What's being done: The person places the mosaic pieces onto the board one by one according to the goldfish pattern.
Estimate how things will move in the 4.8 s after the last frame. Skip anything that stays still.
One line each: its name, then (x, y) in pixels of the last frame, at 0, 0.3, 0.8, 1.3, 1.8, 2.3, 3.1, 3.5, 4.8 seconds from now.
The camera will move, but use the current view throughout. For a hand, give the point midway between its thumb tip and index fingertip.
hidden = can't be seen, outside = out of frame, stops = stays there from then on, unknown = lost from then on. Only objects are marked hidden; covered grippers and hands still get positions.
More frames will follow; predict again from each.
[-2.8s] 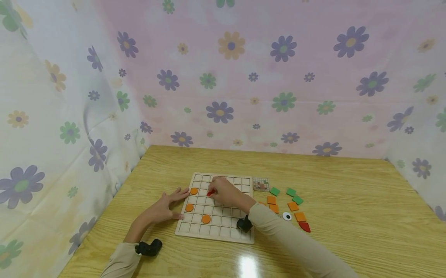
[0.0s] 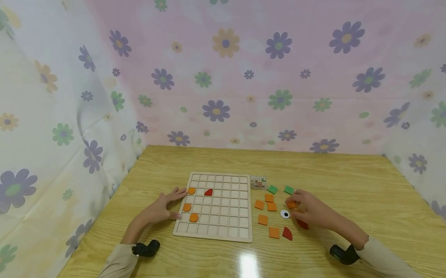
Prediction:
orange square tile: hidden (298, 214) (297, 214) (294, 211) (260, 202) (235, 197) (209, 200) stops
right hand: (292, 211) (299, 216) (301, 217) (296, 214) (265, 204) (238, 199) (211, 201) (208, 203) (255, 206)

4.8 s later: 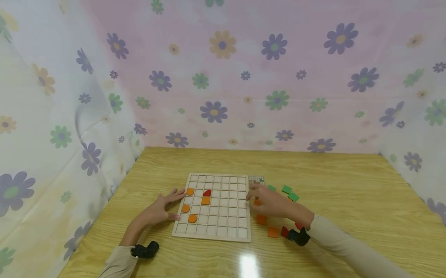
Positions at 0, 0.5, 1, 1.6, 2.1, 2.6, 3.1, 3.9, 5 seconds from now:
white round eye tile: (282, 213) (282, 213) (282, 213) (282, 213) (282, 213) (282, 213) (283, 214) (271, 213) (215, 209)
right hand: (253, 206) (273, 210) (276, 231) (275, 237) (275, 235) (292, 230) (286, 217) (273, 217) (216, 213)

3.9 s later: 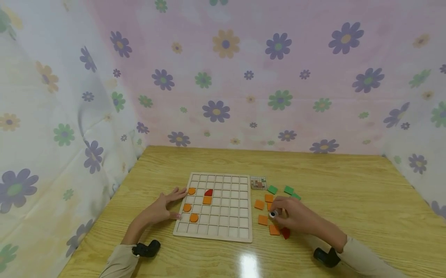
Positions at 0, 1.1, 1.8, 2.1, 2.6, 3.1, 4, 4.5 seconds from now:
white round eye tile: (273, 214) (216, 209) (207, 208) stops
right hand: (275, 218) (217, 213) (208, 212) (206, 213) (209, 212) (230, 211) (272, 221) (288, 237)

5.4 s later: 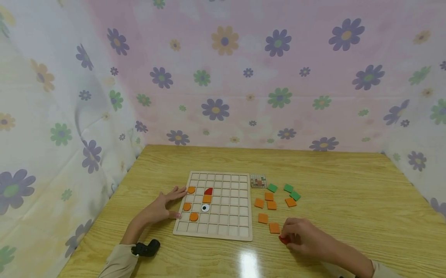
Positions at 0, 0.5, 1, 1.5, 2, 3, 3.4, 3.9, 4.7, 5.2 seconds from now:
red quarter-circle tile: (284, 239) (279, 239) (258, 227) (233, 217) (212, 216) (204, 217) stops
right hand: (288, 246) (283, 245) (261, 232) (236, 222) (214, 219) (204, 221) (206, 222) (215, 221) (263, 213) (288, 210)

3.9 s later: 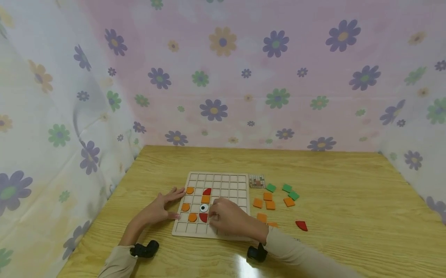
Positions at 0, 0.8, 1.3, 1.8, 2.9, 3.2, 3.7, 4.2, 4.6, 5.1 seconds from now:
orange square tile: (289, 202) (289, 202) (289, 202) (290, 204) (275, 212) (263, 214) (246, 216) (233, 217) (222, 219) (214, 218)
right hand: (214, 221) (261, 213) (286, 210) (292, 211) (278, 216) (267, 216) (248, 219) (236, 220) (223, 221) (214, 222)

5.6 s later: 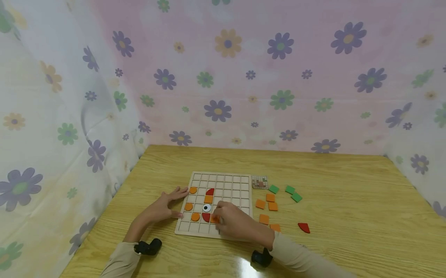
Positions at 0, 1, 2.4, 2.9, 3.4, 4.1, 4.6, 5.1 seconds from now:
orange square tile: (275, 228) (275, 228) (274, 230) (271, 229) (259, 225) (243, 221) (231, 220) (225, 219)
right hand: (217, 224) (258, 217) (277, 235) (273, 232) (263, 228) (246, 224) (233, 224) (226, 224)

